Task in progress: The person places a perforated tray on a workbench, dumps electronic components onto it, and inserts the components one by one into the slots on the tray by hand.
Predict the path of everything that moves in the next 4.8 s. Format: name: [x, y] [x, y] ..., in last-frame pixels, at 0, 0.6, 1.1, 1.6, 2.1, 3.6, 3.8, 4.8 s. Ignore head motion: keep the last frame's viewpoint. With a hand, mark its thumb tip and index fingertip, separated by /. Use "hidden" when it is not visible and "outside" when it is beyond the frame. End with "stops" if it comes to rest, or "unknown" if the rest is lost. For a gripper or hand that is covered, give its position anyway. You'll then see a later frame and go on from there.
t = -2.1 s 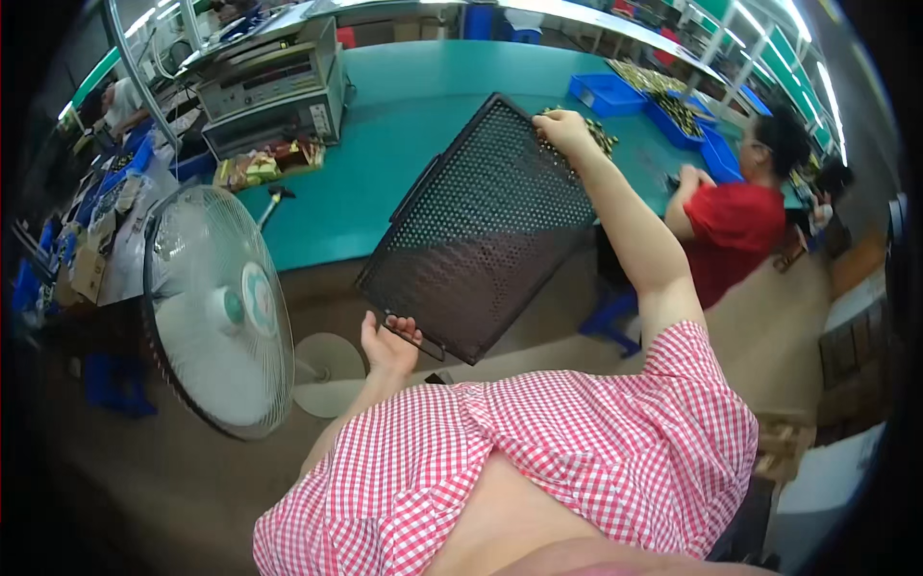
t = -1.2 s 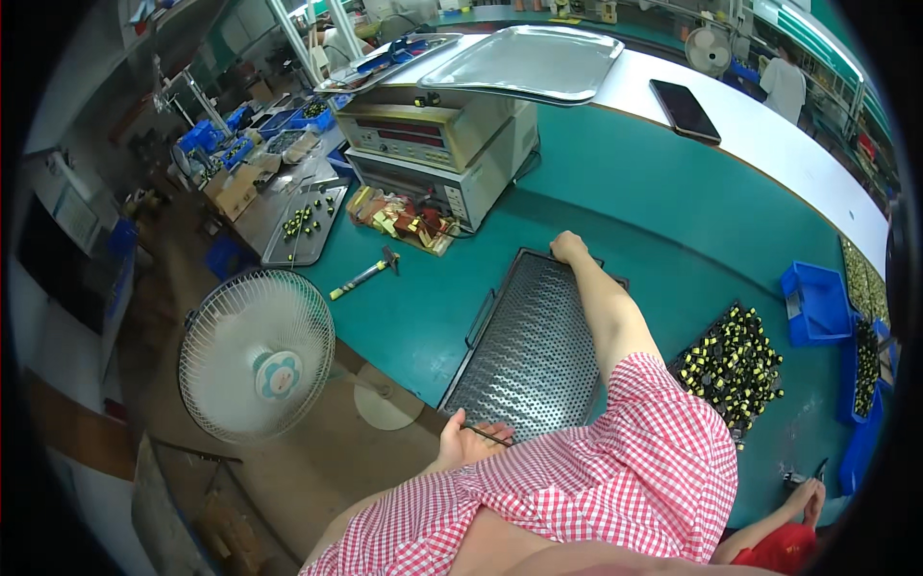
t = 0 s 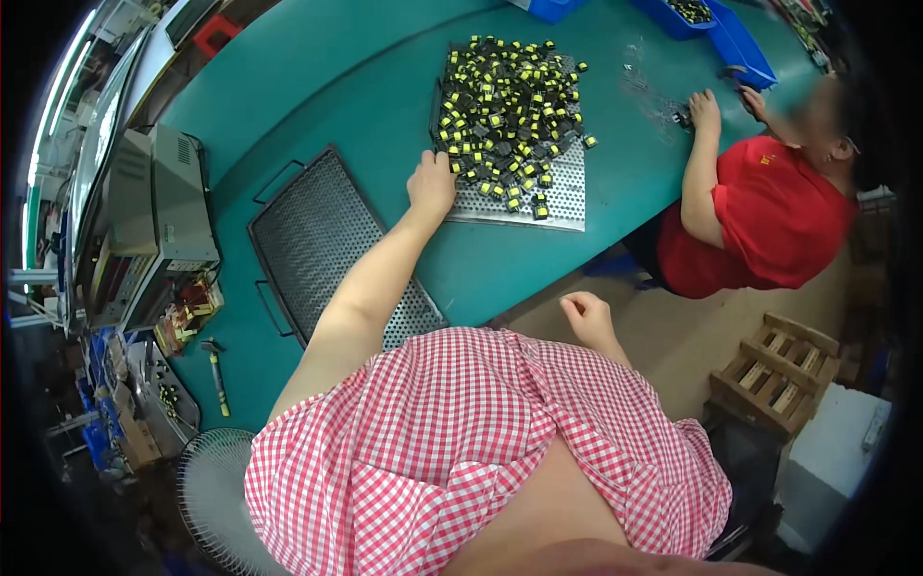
left hand: [452, 179]/[442, 164] [202, 230]/[204, 232] [102, 248]/[101, 252] [222, 220]/[231, 214] [423, 174]/[418, 185] [426, 210]/[414, 212] [426, 212]/[415, 213] [424, 197]/[414, 198]
right hand: [564, 299]/[565, 298] [516, 247]/[520, 245] [474, 290]/[480, 286] [566, 235]/[573, 236] [591, 181]/[588, 184] [537, 55]/[539, 49] [533, 44]/[535, 39] [607, 77]/[599, 73]

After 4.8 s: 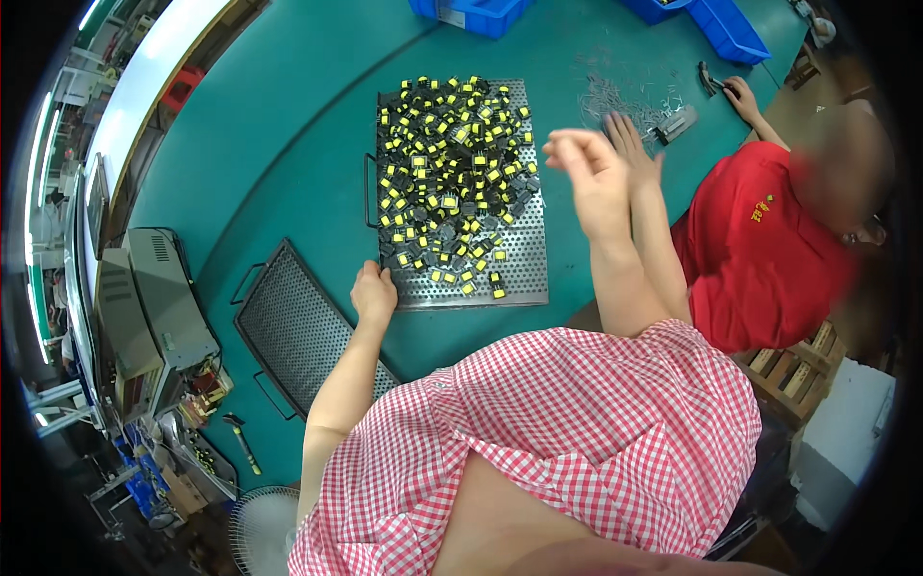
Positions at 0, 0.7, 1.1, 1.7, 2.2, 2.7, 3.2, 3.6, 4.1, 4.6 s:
flat silver perforated tray: [460, 194] [461, 196] [459, 196] [454, 197] [456, 208] [468, 217] [455, 233] [459, 232] [460, 231] [461, 219]
pile of yellow and black components: [454, 173] [451, 179] [453, 183] [456, 178] [439, 181] [429, 204] [430, 190] [448, 186] [444, 196] [438, 195]
left hand: [387, 270]/[378, 273] [380, 278]/[373, 287] [385, 280]/[380, 292] [381, 267]/[388, 280] [388, 284]/[386, 299] [401, 304]/[402, 322] [388, 312]/[390, 329] [385, 319]/[387, 336] [385, 354]/[391, 369] [385, 348]/[393, 353]
right hand: [561, 141]/[551, 134] [552, 171]/[548, 175] [551, 156]/[538, 171] [555, 150]/[535, 164] [542, 135]/[508, 150] [506, 140]/[483, 162] [495, 148]/[484, 169] [479, 149]/[473, 177] [460, 149]/[449, 182] [462, 136]/[449, 162]

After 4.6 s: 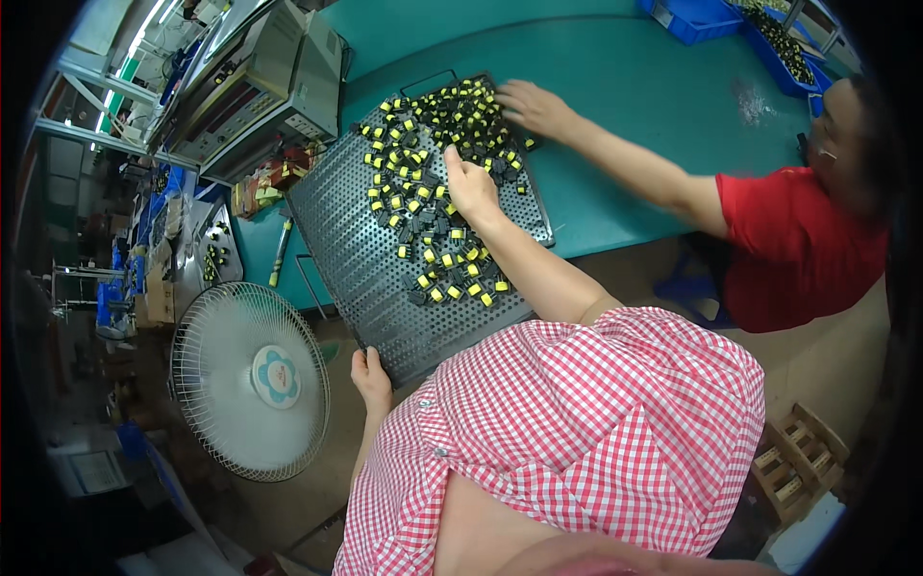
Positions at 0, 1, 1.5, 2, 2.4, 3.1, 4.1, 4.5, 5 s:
flat silver perforated tray: [401, 242] [397, 231] [383, 256] [421, 202] [506, 189] [512, 187] [504, 192] stops
pile of yellow and black components: [436, 209] [409, 215] [392, 244] [461, 178] [545, 190] [544, 200] [535, 197] [528, 178] [519, 185]
left hand: [369, 347]/[377, 353] [359, 322]/[370, 326] [362, 371]/[370, 370] [365, 270]/[368, 272] [429, 216]/[428, 221] [429, 205]/[425, 217] [504, 322]/[523, 301] [486, 242]/[494, 226] [478, 238]/[471, 196]
right hand: [446, 150]/[449, 176] [412, 113]/[422, 145] [383, 146]/[392, 183] [505, 94]/[504, 122] [620, 139]/[613, 152] [595, 159]/[605, 183] [601, 139]/[612, 129] [508, 132]/[509, 125] [535, 120]/[530, 121]

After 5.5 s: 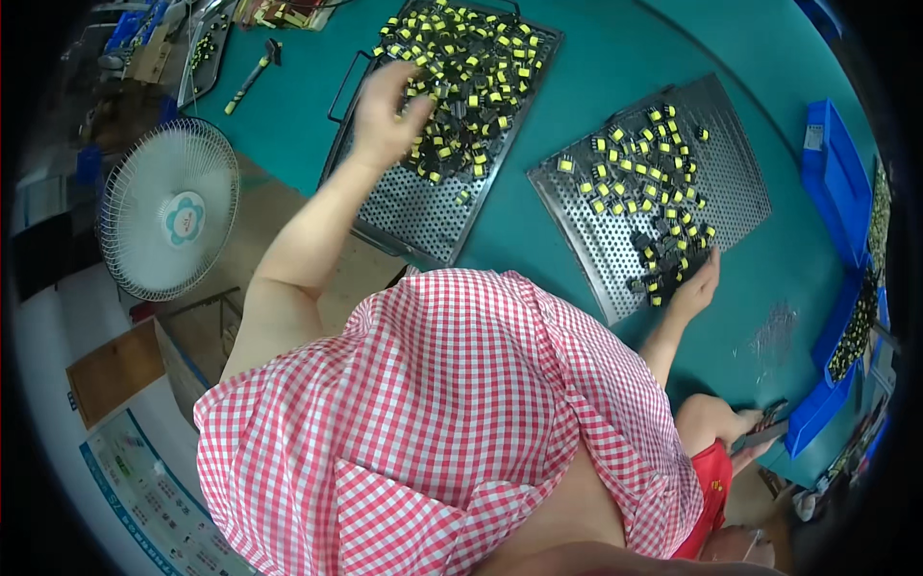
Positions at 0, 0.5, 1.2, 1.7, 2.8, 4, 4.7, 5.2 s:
pile of yellow and black components: [646, 187] [643, 179] [627, 193] stops
left hand: [427, 105]/[417, 72] [403, 32]/[398, 18] [440, 85]/[442, 60] [411, 163]/[422, 120] [399, 187]/[403, 158] [382, 178]/[385, 164] [368, 153]/[375, 141] [348, 224]/[346, 213]
right hand: [709, 262]/[714, 247] [679, 224]/[691, 216] [464, 166]/[510, 156] [446, 183]/[470, 155] [421, 195]/[422, 165] [402, 216]/[410, 201] [422, 197]/[425, 185] [412, 228]/[414, 220]

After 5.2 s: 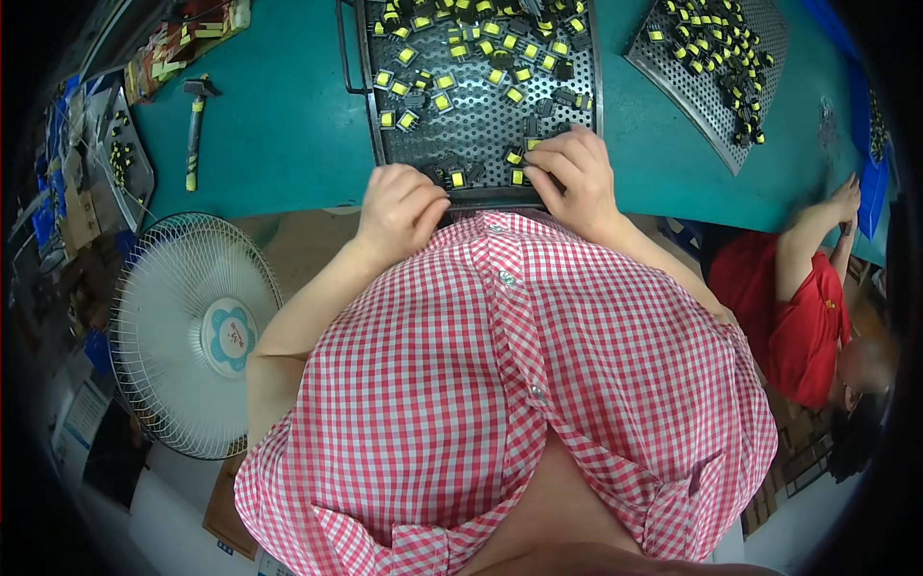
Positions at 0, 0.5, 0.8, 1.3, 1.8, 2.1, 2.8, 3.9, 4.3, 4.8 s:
left hand: [447, 205]/[439, 193] [463, 210]/[461, 192] [453, 129]/[468, 109] [451, 105]/[447, 53] [430, 125]/[437, 107] [440, 139]/[439, 118] [429, 136]/[426, 130] [438, 121]/[433, 113] [443, 129]/[437, 114] [452, 142]/[445, 125]
right hand: [534, 166]/[536, 156] [523, 118]/[515, 73] [522, 161]/[502, 124] [506, 115]/[490, 74] [476, 143]/[470, 121] [492, 137]/[489, 117] [511, 138]/[510, 114] [533, 182]/[537, 169] [541, 179]/[544, 166] [541, 178]/[546, 167]

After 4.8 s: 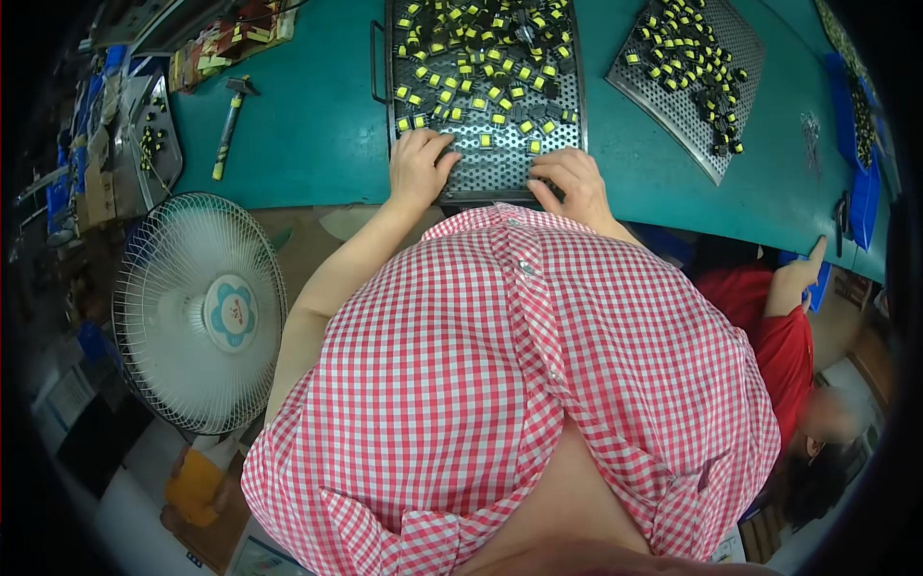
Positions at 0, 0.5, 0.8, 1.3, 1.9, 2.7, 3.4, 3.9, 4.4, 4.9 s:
small yellow and black component: hidden hidden hidden hidden [522, 147] [535, 162] [503, 168] stops
small yellow and black component: hidden hidden hidden hidden hidden hidden [426, 148] [453, 169] [461, 173] hidden
small yellow and black component: hidden hidden hidden hidden [438, 158] [476, 171] stops
left hand: [457, 155]/[451, 140] [459, 155]/[451, 146] [394, 117]/[380, 110] [435, 135]/[429, 117] [463, 165]/[457, 148] [429, 146]/[418, 121] [433, 159]/[425, 139] [455, 181]/[457, 157] [466, 189]/[463, 159] [502, 141]/[498, 116]
right hand: [533, 184]/[537, 173] [522, 179]/[527, 169] [505, 161]/[503, 137] [501, 161]/[495, 142] [523, 157]/[526, 126] [537, 164]/[536, 146] [526, 145]/[531, 123] [534, 148]/[527, 138] [529, 176]/[506, 143] [547, 148]/[553, 127]

